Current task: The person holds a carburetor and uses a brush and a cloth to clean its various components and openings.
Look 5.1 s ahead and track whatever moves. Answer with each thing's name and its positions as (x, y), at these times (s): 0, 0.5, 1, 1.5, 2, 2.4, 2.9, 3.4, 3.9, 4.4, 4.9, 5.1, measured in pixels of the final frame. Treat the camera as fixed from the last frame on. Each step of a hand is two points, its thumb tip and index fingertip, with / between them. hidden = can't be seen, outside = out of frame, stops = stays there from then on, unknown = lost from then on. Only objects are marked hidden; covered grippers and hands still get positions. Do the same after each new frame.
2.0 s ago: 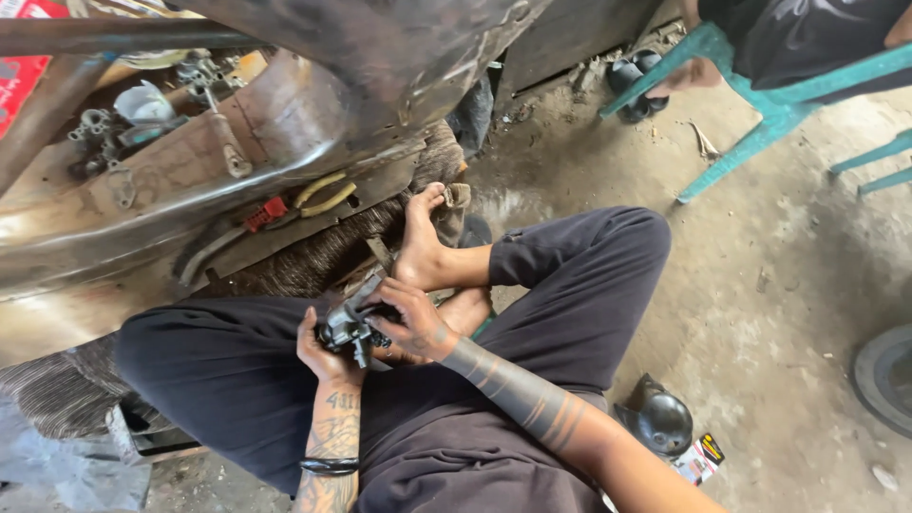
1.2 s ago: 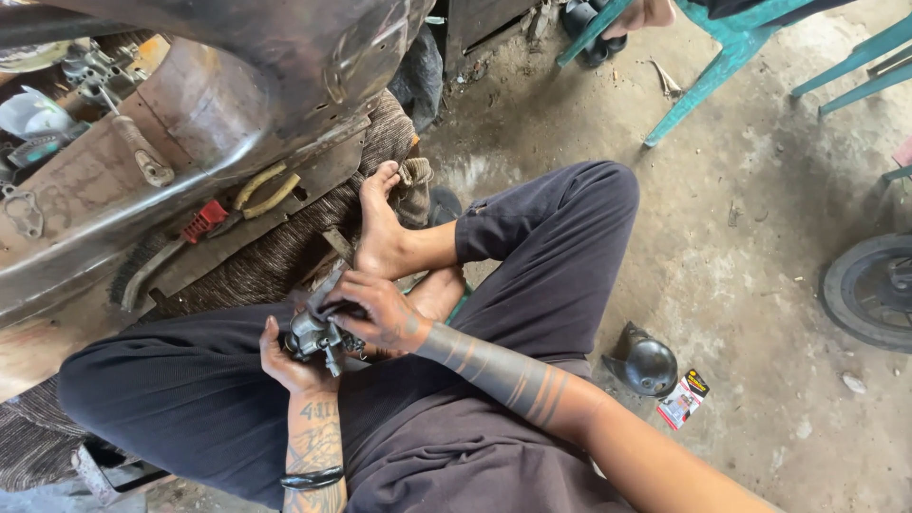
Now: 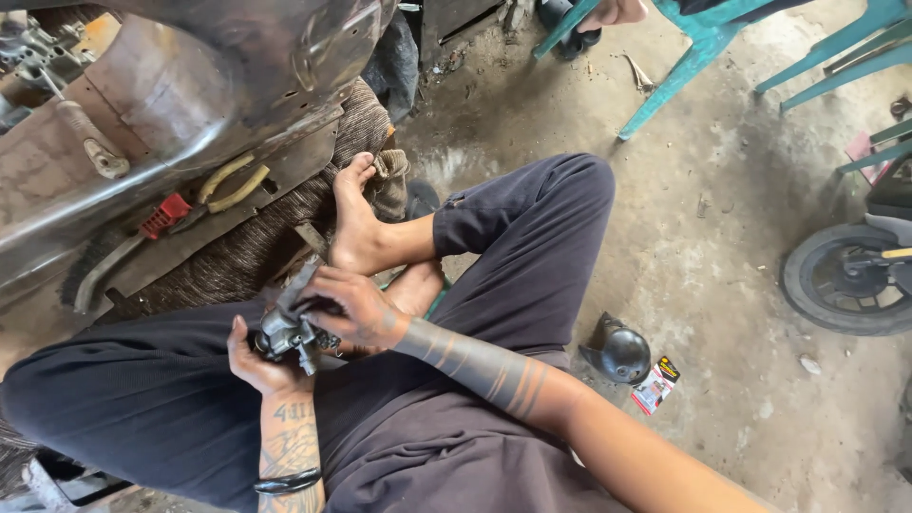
silver metal carburetor: (285, 335) (292, 326) (294, 324) (292, 327) (289, 324) (325, 277) (424, 185) (437, 166) (437, 170) (455, 171) (430, 184) (398, 225)
dark gray abrasive cloth: (299, 291) (317, 285) (320, 280) (313, 288) (292, 291) (343, 228) (498, 127) (525, 110) (501, 126) (507, 130) (468, 155) (421, 177)
left hand: (237, 312)/(273, 305) (236, 313)/(271, 300) (242, 309)/(258, 311) (235, 314)/(264, 303) (236, 308)/(262, 293) (270, 244)/(312, 230) (393, 139)/(409, 121) (410, 108)/(408, 131) (400, 109)/(382, 116) (417, 123)/(452, 138) (389, 138)/(362, 131) (362, 158)/(350, 138)
right hand: (301, 309)/(301, 295) (309, 296)/(312, 285) (316, 290)/(316, 277) (309, 300)/(306, 286) (289, 310)/(284, 291) (344, 250)/(338, 235) (491, 142)/(492, 133) (519, 126)/(519, 115) (500, 133)/(497, 122) (505, 130)/(508, 126) (477, 158)/(477, 153) (421, 210)/(416, 203)

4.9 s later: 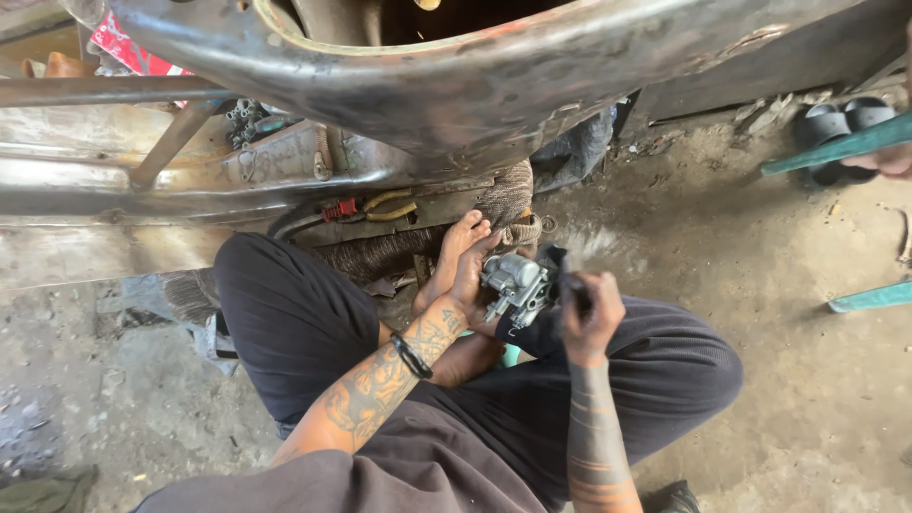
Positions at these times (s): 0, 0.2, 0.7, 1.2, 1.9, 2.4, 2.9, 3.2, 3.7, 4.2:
silver metal carburetor: (516, 284) (467, 306) (354, 323) (347, 333) (379, 316) (373, 323) (382, 331) (380, 329) (367, 309) (352, 319)
dark gray abrasive cloth: (560, 276) (503, 280) (373, 316) (326, 318) (354, 321) (358, 320) (373, 323) (361, 324) (349, 304) (358, 308)
left hand: (496, 235)/(486, 214) (464, 244)/(470, 219) (325, 292)/(354, 298) (334, 303)/(349, 297) (364, 288)/(387, 292) (359, 288)/(385, 294) (368, 291)/(389, 297) (361, 285)/(384, 288) (335, 291)/(354, 288) (317, 295)/(341, 295)
right hand: (567, 283)/(569, 279) (489, 306)/(486, 299) (374, 332)/(382, 323) (331, 361)/(340, 310) (338, 367)/(347, 324) (350, 354)/(352, 320) (386, 322)/(377, 300) (373, 326)/(369, 305) (362, 332)/(359, 317) (370, 331)/(365, 315)

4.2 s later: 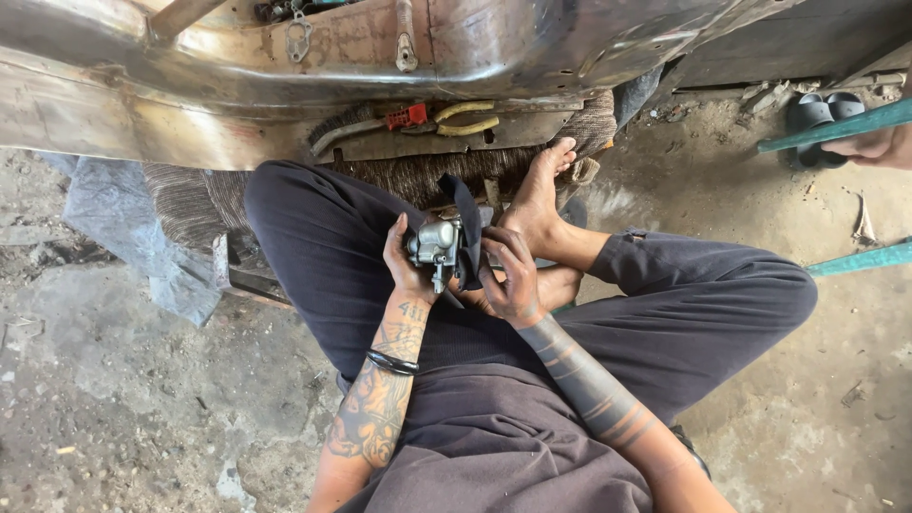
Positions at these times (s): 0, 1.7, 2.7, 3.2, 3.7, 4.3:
silver metal carburetor: (436, 247) (465, 203) (443, 241) (432, 243) stops
dark gray abrasive cloth: (467, 228) (496, 198) (471, 245) (457, 243) (471, 238) (456, 248)
left hand: (396, 215)/(423, 218) (462, 187)/(458, 165) (419, 200)/(446, 205) (415, 206)/(440, 206) (408, 203)/(432, 212) (414, 211)/(442, 214)
right hand: (479, 255)/(477, 236) (497, 235)/(501, 191) (465, 289)/(473, 221) (454, 299)/(462, 227) (451, 319)/(465, 234) (451, 307)/(470, 229)

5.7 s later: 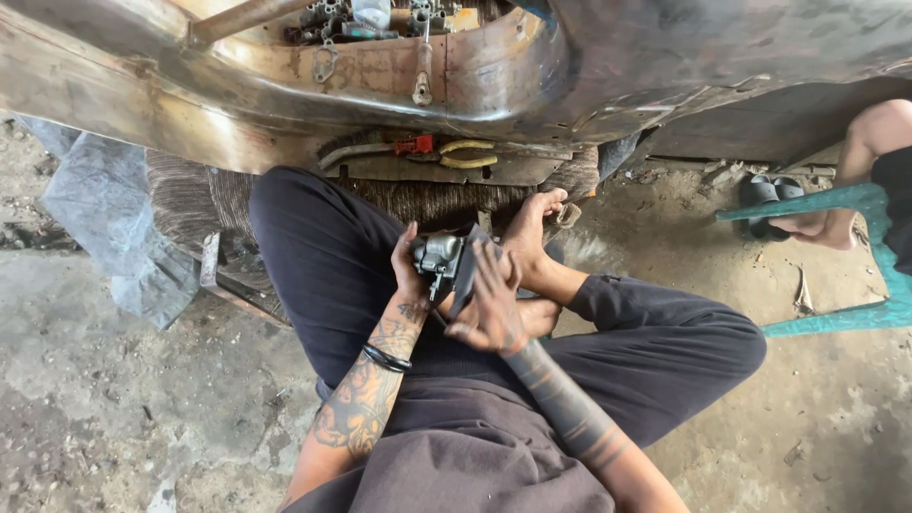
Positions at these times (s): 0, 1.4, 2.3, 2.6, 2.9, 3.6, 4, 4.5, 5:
dark gray abrasive cloth: (469, 268) (466, 254) (475, 257) (480, 261) (486, 265) (480, 271) (475, 264) (481, 263) (496, 260)
left hand: (416, 219)/(445, 229) (409, 221)/(428, 235) (409, 218)/(428, 231) (417, 218)/(427, 219) (424, 220)/(451, 233) (434, 226)/(447, 232) (410, 214)/(438, 228) (425, 221)/(440, 225) (393, 217)/(436, 220)
right hand: (445, 326)/(469, 249) (445, 313)/(463, 246) (457, 297)/(477, 239) (460, 287)/(477, 244) (464, 281)/(480, 254) (496, 260)/(493, 253) (487, 265)/(476, 245) (461, 274)/(476, 260) (521, 240)/(521, 235)

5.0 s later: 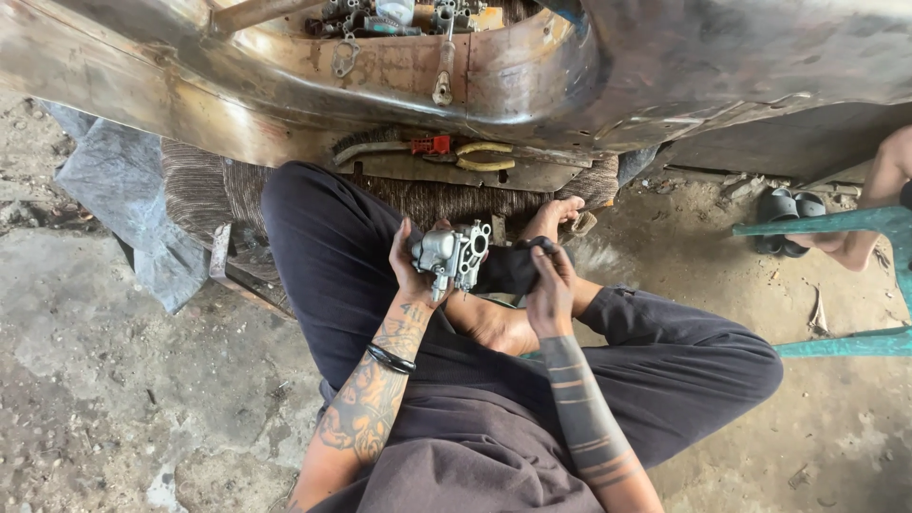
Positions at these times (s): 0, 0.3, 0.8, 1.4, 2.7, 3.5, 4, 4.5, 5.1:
dark gray abrasive cloth: (509, 268) (505, 260) (493, 260) (495, 258) (483, 273) (490, 274) stops
left hand: (406, 220)/(450, 224) (419, 223)/(464, 233) (428, 221)/(463, 231) (438, 224)/(468, 235) (430, 225)/(465, 232) (435, 231)/(471, 238) (435, 229)/(471, 237) (433, 229)/(469, 235) (441, 229)/(475, 238)
right hand: (535, 249)/(535, 244) (513, 259)/(515, 240) (472, 293)/(498, 235) (483, 288)/(509, 233) (461, 316)/(486, 248) (473, 311)/(498, 242) (469, 314)/(494, 244) (465, 316)/(490, 245) (478, 307)/(499, 242)

